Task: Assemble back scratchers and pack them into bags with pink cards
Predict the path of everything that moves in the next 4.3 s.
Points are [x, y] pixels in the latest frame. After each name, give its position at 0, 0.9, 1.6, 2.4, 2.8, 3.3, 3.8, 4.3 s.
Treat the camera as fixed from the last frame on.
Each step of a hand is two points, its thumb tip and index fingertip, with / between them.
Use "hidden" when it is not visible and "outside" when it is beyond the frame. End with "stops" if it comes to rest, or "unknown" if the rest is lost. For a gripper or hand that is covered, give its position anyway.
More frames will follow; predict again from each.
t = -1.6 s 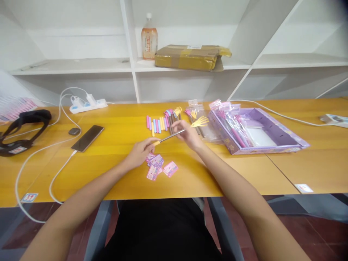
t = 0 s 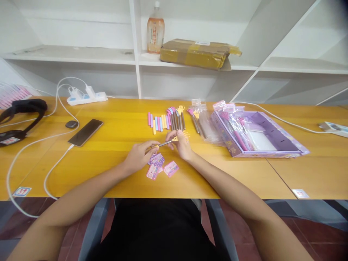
yellow telescopic back scratcher: [165, 143] [164, 136] [177, 150] [177, 149] [164, 159] [160, 163] [166, 150] [174, 152]
left hand: [158, 148]/[159, 145] [134, 138]/[134, 138] [101, 153]/[101, 149] [121, 158]/[125, 154] [152, 163]/[155, 160] [144, 166]/[157, 159] [125, 153]/[144, 148] [86, 154]/[101, 150]
right hand: [178, 130]/[168, 141] [196, 134]/[189, 134] [254, 152]/[250, 148] [235, 146]/[232, 146] [175, 158]/[177, 161] [178, 164]/[176, 163] [203, 151]/[199, 153] [255, 153]/[254, 153]

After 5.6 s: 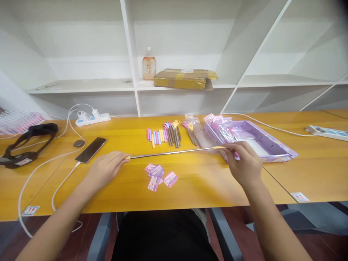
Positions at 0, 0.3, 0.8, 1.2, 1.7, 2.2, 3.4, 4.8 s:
yellow telescopic back scratcher: [171, 152] [162, 151] [159, 156] [160, 154] [174, 153] [186, 158] [158, 144] [157, 141]
clear plastic bag: hidden hidden hidden hidden hidden hidden [199, 132] [139, 132]
left hand: [128, 161]/[129, 158] [153, 154]/[153, 153] [151, 159]/[153, 156] [150, 156]/[150, 156] [95, 160]/[101, 156] [113, 166]/[116, 161] [150, 153]/[151, 149] [158, 155]/[156, 155]
right hand: [224, 148]/[221, 147] [181, 149]/[176, 149] [170, 155]/[168, 155] [169, 153]/[169, 154] [259, 147]/[257, 148] [273, 156]/[271, 151] [199, 138]/[208, 136] [163, 151]/[162, 153]

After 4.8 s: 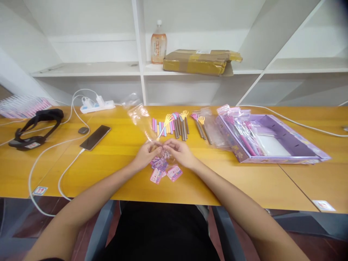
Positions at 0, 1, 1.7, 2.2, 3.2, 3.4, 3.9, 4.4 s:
yellow telescopic back scratcher: [162, 132] [166, 146] [163, 148] [148, 137] [146, 133] [151, 132] stops
clear plastic bag: [142, 121] [115, 122] [136, 123] [128, 123] [144, 130] [149, 129] stops
left hand: [162, 148]/[160, 147] [138, 126]/[138, 131] [151, 137]/[154, 139] [145, 132]/[146, 134] [159, 144]/[158, 141] [161, 147]/[162, 145] [166, 158]/[163, 145] [166, 155]/[163, 144]
right hand: [167, 143]/[166, 146] [169, 148]/[163, 149] [167, 146]/[161, 142] [168, 152]/[165, 144] [167, 152]/[164, 152] [165, 150]/[164, 150] stops

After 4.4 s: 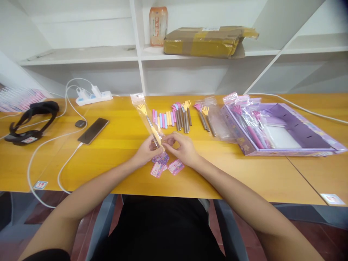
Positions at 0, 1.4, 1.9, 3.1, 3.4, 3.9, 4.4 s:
yellow telescopic back scratcher: [152, 127] [152, 126] [151, 170] [162, 185] [161, 187] stops
clear plastic bag: [149, 123] [149, 122] [155, 178] [162, 183] stops
pink card: [162, 158] [162, 158] [163, 157] [168, 135] [167, 136] [166, 137] [163, 140]
left hand: [166, 149]/[164, 137] [165, 146]/[162, 143] [154, 134]/[154, 133] unknown
right hand: [164, 144]/[164, 142] [166, 141]/[169, 141] [166, 179]/[168, 178] [170, 138]/[169, 134] [170, 139]/[168, 135] [170, 138]/[167, 133] [167, 142]/[166, 140]

